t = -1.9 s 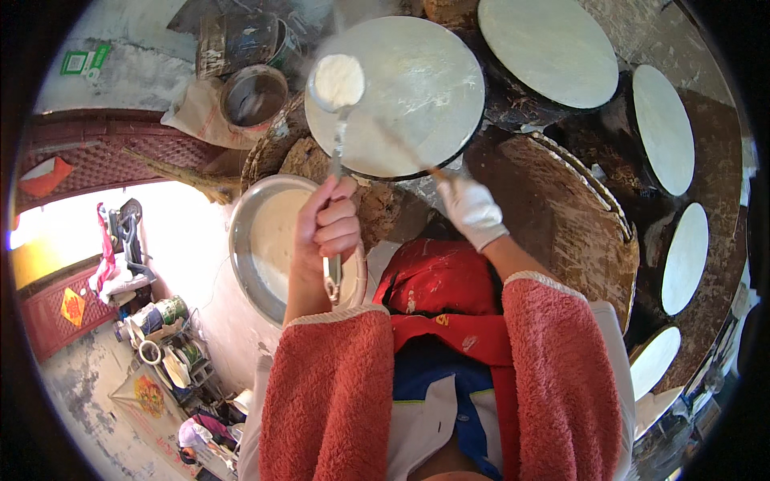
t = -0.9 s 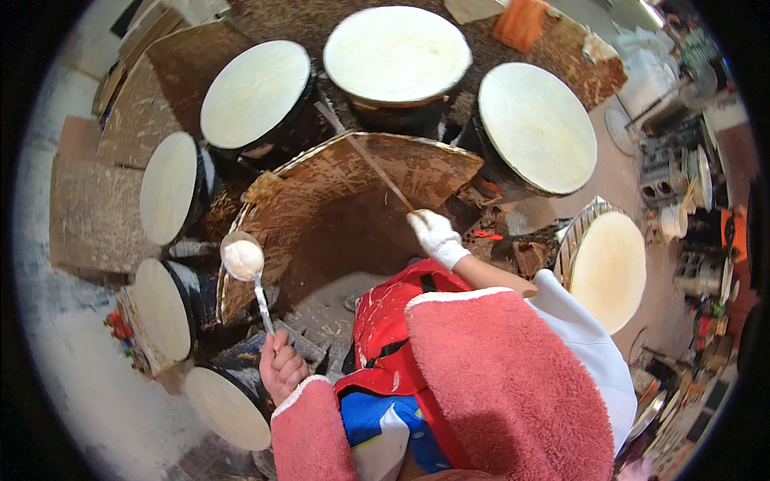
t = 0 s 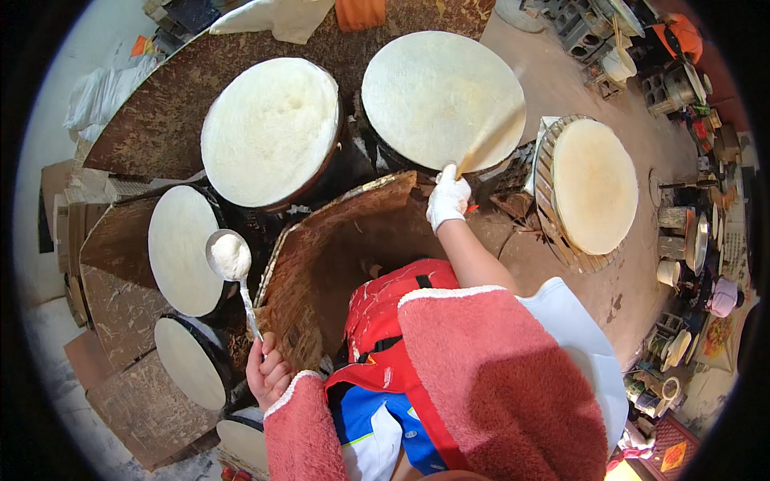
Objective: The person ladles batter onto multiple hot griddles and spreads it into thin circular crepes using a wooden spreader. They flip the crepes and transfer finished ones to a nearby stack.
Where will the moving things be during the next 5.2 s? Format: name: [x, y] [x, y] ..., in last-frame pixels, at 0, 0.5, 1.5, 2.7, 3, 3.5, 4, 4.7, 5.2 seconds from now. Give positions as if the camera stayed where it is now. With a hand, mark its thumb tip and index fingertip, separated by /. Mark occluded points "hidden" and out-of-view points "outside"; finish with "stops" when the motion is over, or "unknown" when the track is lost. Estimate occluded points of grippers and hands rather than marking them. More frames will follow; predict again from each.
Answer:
metal ladle: [245, 296] [228, 303] [211, 340] [276, 272] [353, 251] [353, 301] [377, 460] [448, 450] outside
long wooden spreader: [487, 139] [476, 99] [343, 124] [680, 103] [647, 234] [535, 324] [335, 402] [439, 446] outside
thin round crepe: [269, 132] [269, 132] [270, 131] [563, 77] [612, 190] stops
left hand: [255, 337]/[261, 351] [243, 340]/[248, 354] [232, 368]/[238, 379] [281, 316]/[288, 331] [344, 300]/[352, 318] [364, 342]/[374, 358] [398, 451]/[415, 449] [448, 449]/[460, 449] outside
right hand: [449, 166]/[440, 178] [460, 125]/[459, 133] [347, 146]/[354, 145] [643, 112]/[641, 121] [612, 242]/[609, 247] [622, 237]/[611, 245] [391, 382]/[374, 377] [444, 438]/[437, 429] outside

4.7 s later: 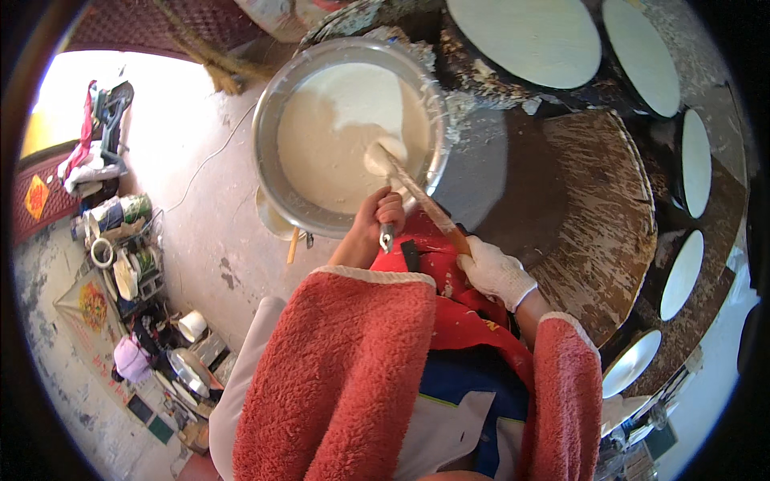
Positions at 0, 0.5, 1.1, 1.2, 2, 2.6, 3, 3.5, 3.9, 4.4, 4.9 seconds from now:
metal ladle: [387, 184] [220, 141] [472, 214] [558, 261] [630, 402] [671, 385] [669, 387] [684, 374] [688, 360] [690, 350] [693, 345]
long wooden spreader: [423, 200] [392, 107] [633, 207] [646, 245] [596, 399] [608, 390] [600, 387] [617, 382] [619, 383] [630, 375] [637, 365]
left hand: [388, 185]/[377, 202] [233, 197]/[242, 250] [447, 280]/[431, 306] [528, 292]/[507, 315] [624, 401]/[627, 399] [663, 382]/[662, 376] [666, 383]/[671, 380] [683, 365]/[686, 363] [688, 353]/[690, 352] [684, 348]/[683, 351] [686, 346]/[684, 350]
right hand: [462, 255]/[468, 248] [490, 223]/[486, 184] [579, 303]/[597, 290] [580, 319]/[595, 311] [584, 384]/[580, 383] [610, 375]/[608, 371] [603, 368]/[597, 366] [615, 370]/[608, 368] [611, 377]/[604, 374] [615, 378]/[610, 373] [615, 379]/[613, 374]

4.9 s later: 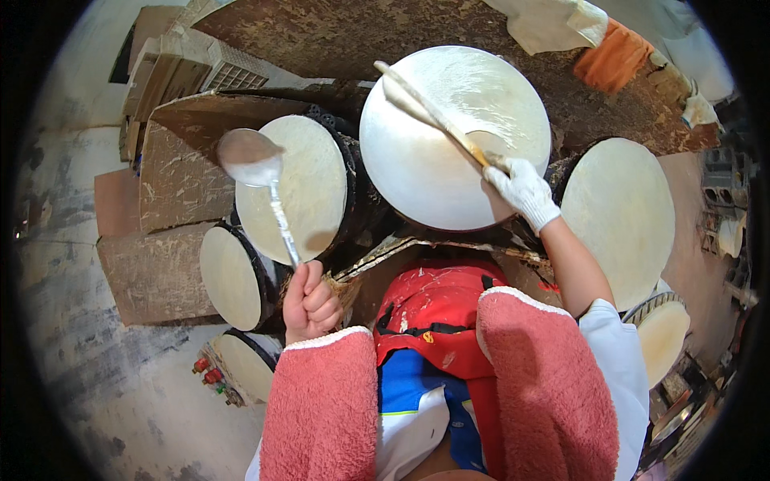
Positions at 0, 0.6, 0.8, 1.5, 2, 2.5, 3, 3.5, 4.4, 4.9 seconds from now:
metal ladle: [278, 210] [303, 244] [309, 257] [271, 282] [240, 291] [240, 283] [249, 279] [275, 279] [332, 298] [342, 263]
long wooden spreader: [442, 121] [435, 153] [433, 98] [436, 201] [448, 197] [450, 189] [463, 200] [478, 214] [522, 180] [527, 187]
left hand: [299, 262]/[304, 289] [324, 287]/[329, 313] [329, 293]/[333, 317] [284, 306]/[284, 325] [256, 315]/[257, 332] [254, 308]/[255, 325] [262, 305]/[261, 322] [287, 310]/[286, 331] [343, 332]/[346, 355] [350, 300]/[346, 323]
right hand: [490, 174]/[491, 161] [505, 181]/[498, 167] [493, 128]/[488, 113] [436, 282]/[441, 291] [421, 240]/[408, 240] [437, 229]/[420, 232] [459, 252]/[442, 255] [483, 275]/[466, 280] [536, 244]/[524, 250] [517, 255]/[509, 258]

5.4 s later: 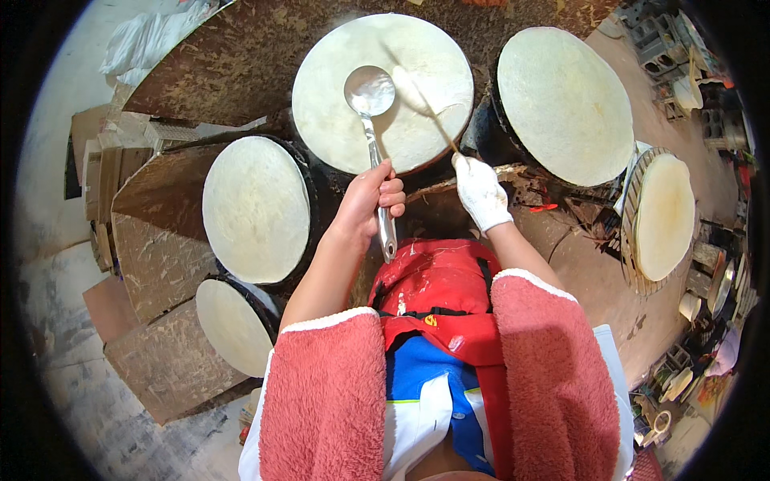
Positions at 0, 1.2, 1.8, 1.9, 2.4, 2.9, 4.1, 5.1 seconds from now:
metal ladle: [373, 147] [263, 220] [447, 270] [442, 276] [539, 219] [529, 224] [490, 410] outside
long wooden spreader: [426, 103] [523, 117] [514, 122] [581, 82] [726, 251] [685, 269] [469, 431] outside
thin round crepe: [565, 106] [565, 106] [567, 104] [572, 87] [678, 176] [645, 209] hidden hidden
left hand: [386, 159]/[387, 174] [293, 292]/[303, 317] [446, 318]/[455, 337] [442, 329]/[451, 350] [518, 276]/[520, 301] [513, 270]/[522, 290] [491, 405]/[497, 410] outside
right hand: [460, 158]/[458, 167] [539, 198]/[554, 179] [589, 143]/[585, 139] [622, 106]/[613, 93] [699, 247]/[691, 255] [654, 271]/[645, 272] [481, 422]/[477, 416] outside

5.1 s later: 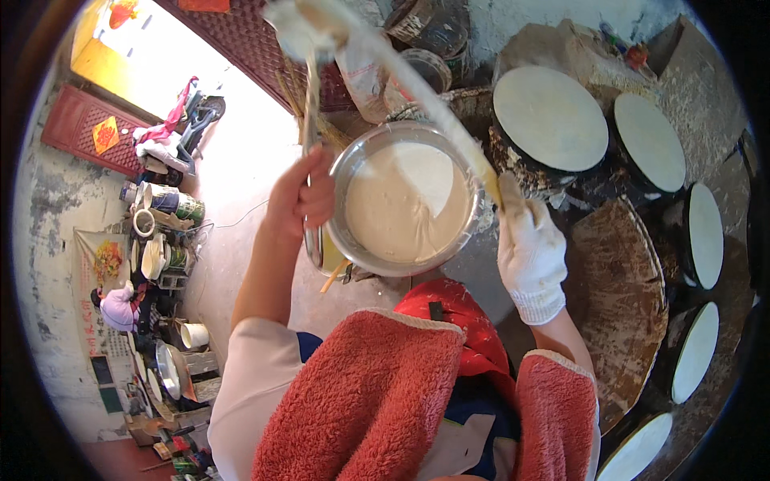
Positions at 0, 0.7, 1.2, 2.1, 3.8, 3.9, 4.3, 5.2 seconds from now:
metal ladle: [312, 102] [563, 329] outside hidden outside outside outside [664, 446]
long wooden spreader: [427, 102] [621, 398] outside outside outside outside outside outside
left hand: [314, 144]/[309, 173] [542, 333]/[527, 342] outside outside outside outside outside [659, 438]/[660, 439]
right hand: [504, 219]/[500, 183] [545, 433]/[558, 430] outside outside outside outside outside [515, 480]/[510, 474]

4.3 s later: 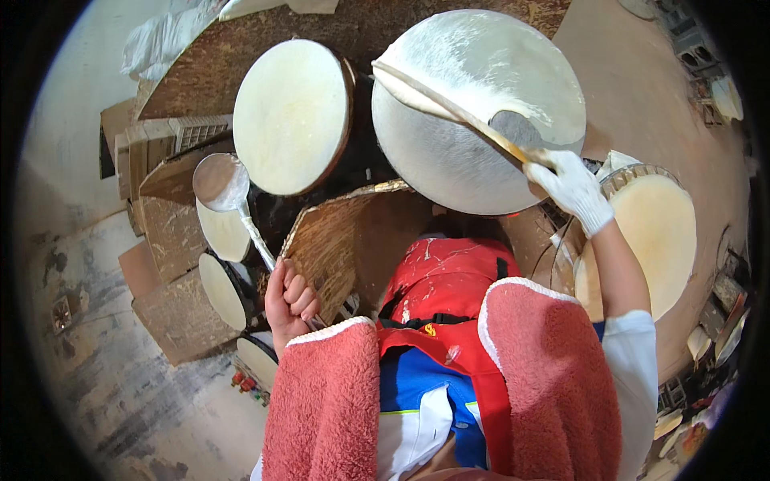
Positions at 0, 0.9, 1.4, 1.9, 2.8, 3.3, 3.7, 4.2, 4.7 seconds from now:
metal ladle: [251, 228] [232, 234] [210, 255] [210, 244] [233, 234] [258, 239] [280, 247] [298, 219] [436, 166]
long wooden spreader: [463, 117] [445, 200] [396, 113] [363, 110] [493, 174] [514, 196] [519, 202] [546, 180] [544, 154]
left hand: [275, 260]/[282, 283] [248, 257]/[248, 276] [227, 275]/[227, 290] [225, 264]/[225, 280] [248, 259]/[248, 277] [273, 266]/[272, 288] [296, 279]/[297, 304] [317, 265]/[309, 288] [436, 191]/[428, 207]
right hand: [533, 167]/[529, 154] [454, 278]/[461, 270] [381, 157]/[374, 163] [379, 168]/[371, 177] [479, 229]/[461, 230] [511, 261]/[491, 263] [526, 272]/[510, 278] [540, 243]/[531, 241] [531, 228]/[525, 231]

